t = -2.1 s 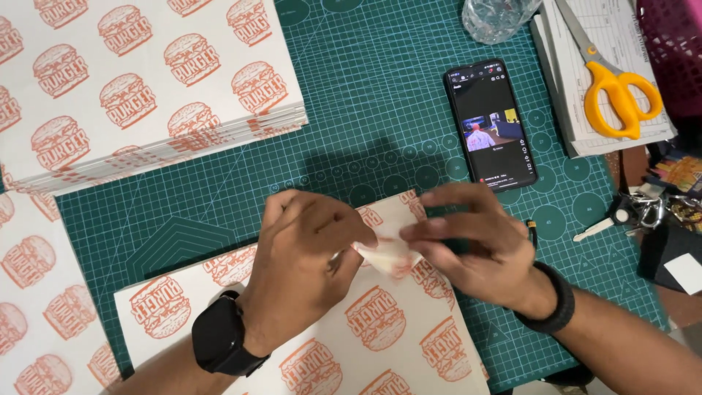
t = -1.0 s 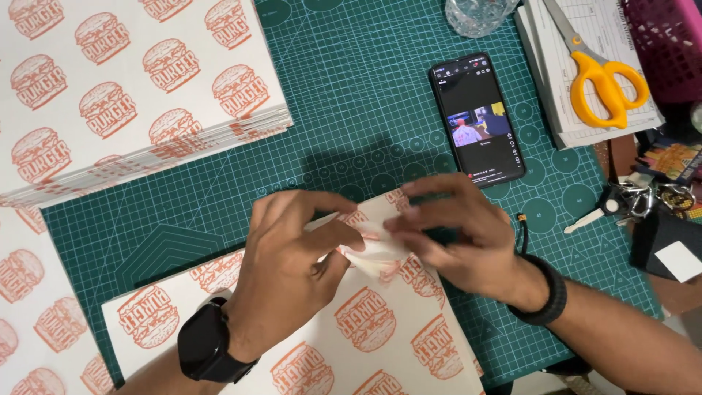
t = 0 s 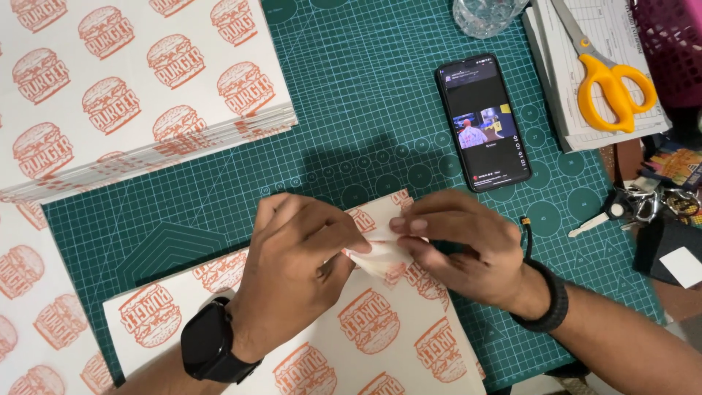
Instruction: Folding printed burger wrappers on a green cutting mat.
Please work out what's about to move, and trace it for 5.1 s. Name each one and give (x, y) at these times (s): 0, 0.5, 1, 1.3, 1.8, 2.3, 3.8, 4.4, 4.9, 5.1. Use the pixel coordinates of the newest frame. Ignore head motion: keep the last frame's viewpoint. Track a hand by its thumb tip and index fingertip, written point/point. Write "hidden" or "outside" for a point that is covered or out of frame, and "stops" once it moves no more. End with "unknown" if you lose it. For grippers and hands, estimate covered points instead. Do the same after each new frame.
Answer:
batch of printed burger wrappers: (307, 345) (317, 334) (340, 308) (340, 310) (340, 315) stops
left hand: (340, 241)/(363, 252) (352, 239)/(369, 249) (355, 231)/(363, 252) (350, 231)/(368, 252) (351, 234)/(358, 246) (348, 237)/(358, 247) (355, 235)/(361, 250) stops
right hand: (403, 243)/(414, 231) (403, 222)/(407, 201) (412, 245)/(432, 235) (401, 219)/(406, 203) (407, 218)/(412, 202) (414, 223)/(422, 208) (417, 234)/(428, 219) (407, 223)/(411, 201) (402, 222)/(408, 198) (400, 230)/(409, 217)

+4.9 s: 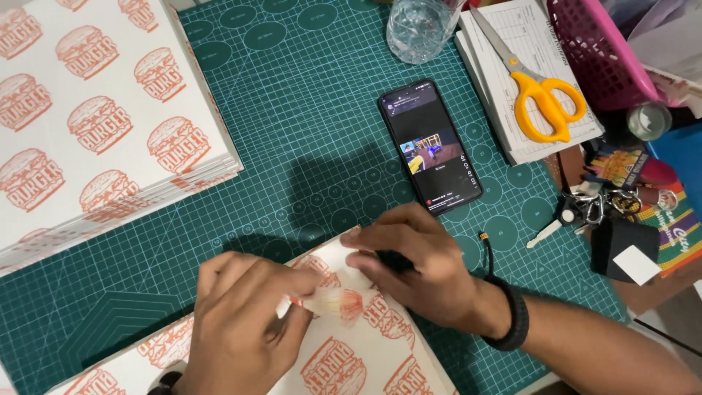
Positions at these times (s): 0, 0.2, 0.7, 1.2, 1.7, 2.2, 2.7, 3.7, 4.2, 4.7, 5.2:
batch of printed burger wrappers: (285, 382) (286, 381) (286, 383) (284, 384) (279, 388) (277, 389) (274, 390) (269, 393) stops
right hand: (353, 264)/(354, 240) (351, 274)/(355, 262) (351, 286)/(355, 273) (352, 279)/(355, 262) (352, 265)/(353, 249) (351, 261)/(353, 244) (349, 260)/(355, 238) (348, 267)/(356, 243) (352, 268)/(360, 241) (350, 277)/(360, 257) (351, 281)/(360, 258)

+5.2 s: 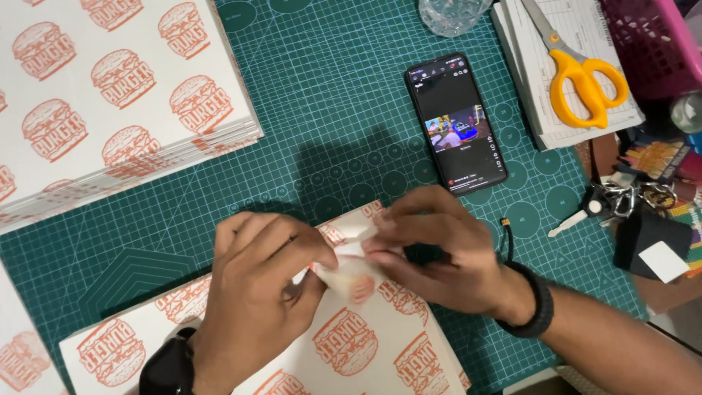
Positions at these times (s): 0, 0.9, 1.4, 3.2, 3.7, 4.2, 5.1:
batch of printed burger wrappers: (286, 358) outside outside (189, 256) hidden hidden hidden
left hand: (315, 265)/(328, 267) (329, 268)/(334, 255) (302, 339)/(311, 326) (167, 356)/(199, 356) unknown
right hand: (375, 253)/(387, 230) (381, 285)/(383, 257) (410, 297)/(414, 233) unknown

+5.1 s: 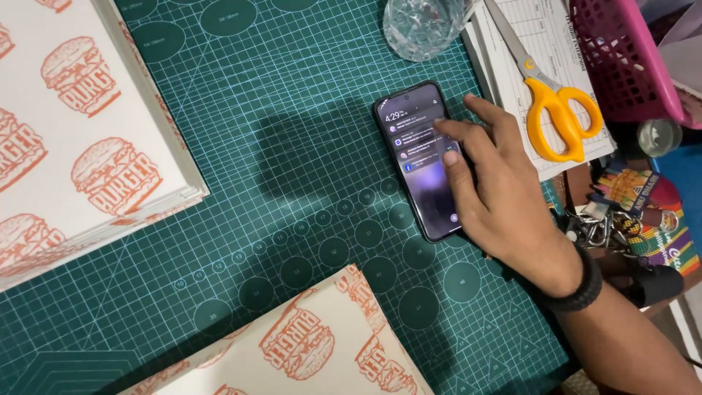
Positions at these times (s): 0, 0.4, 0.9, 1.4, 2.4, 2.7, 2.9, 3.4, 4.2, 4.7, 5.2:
black smartphone: (422, 160) (422, 160) (431, 158) (425, 184) outside outside (234, 387) (241, 394) (254, 374) (257, 370) (246, 394)
left hand: (81, 331)/(95, 322) (114, 302)/(127, 292) (102, 309)/(126, 286) outside outside outside outside outside outside outside outside
right hand: (451, 153)/(441, 126) (442, 146)/(435, 113) (402, 196)/(457, 103) (401, 277)/(494, 141) outside outside outside outside outside outside outside

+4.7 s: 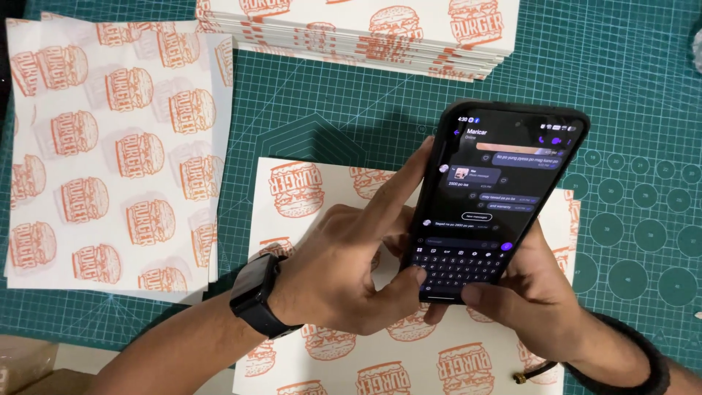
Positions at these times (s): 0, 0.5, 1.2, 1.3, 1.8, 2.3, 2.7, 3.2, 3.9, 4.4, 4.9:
black smartphone: (486, 204) (468, 217) (443, 231) (444, 233) (451, 223) (510, 221) (510, 217) (507, 195) stops
left hand: (416, 272)/(422, 148) (407, 237)/(403, 179) (395, 218)/(366, 218) (399, 222)/(366, 218) (399, 222)/(383, 207) (436, 278)/(452, 196) (436, 271)/(448, 185) (438, 280)/(431, 158) (430, 266)/(421, 157) (439, 276)/(424, 153) (430, 277)/(424, 156)
right hand: (463, 292)/(468, 212) (456, 299)/(456, 228) (445, 319)/(439, 238) (442, 318)/(431, 244) (452, 308)/(441, 242) (473, 293)/(467, 242) (483, 275)/(471, 228) (496, 301)/(443, 262) (479, 299)/(440, 261) (479, 298)/(470, 220) (470, 291)/(461, 228)

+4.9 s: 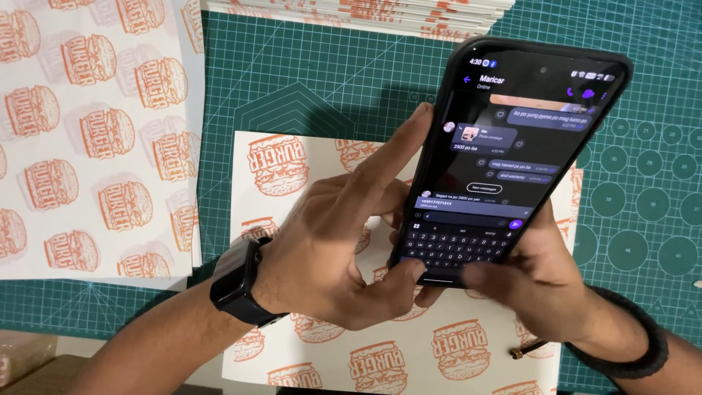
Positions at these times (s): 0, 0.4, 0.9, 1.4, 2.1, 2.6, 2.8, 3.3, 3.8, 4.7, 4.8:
left hand: (422, 256)/(413, 121) (423, 257)/(412, 120) (419, 258)/(412, 121) (422, 257)/(412, 125) (423, 253)/(409, 127) (428, 259)/(414, 128) (425, 255)/(410, 127) (426, 253)/(404, 121) (422, 253)/(406, 125) (427, 273)/(419, 134) (425, 268)/(417, 129)
right hand: (465, 269)/(455, 203) (480, 274)/(459, 197) (468, 275)/(471, 185) (456, 275)/(438, 221) (469, 280)/(465, 197) (479, 267)/(477, 178) (441, 281)/(419, 244) (486, 277)/(447, 210) (438, 283)/(416, 241) (494, 260)/(471, 183) (501, 257)/(463, 179)

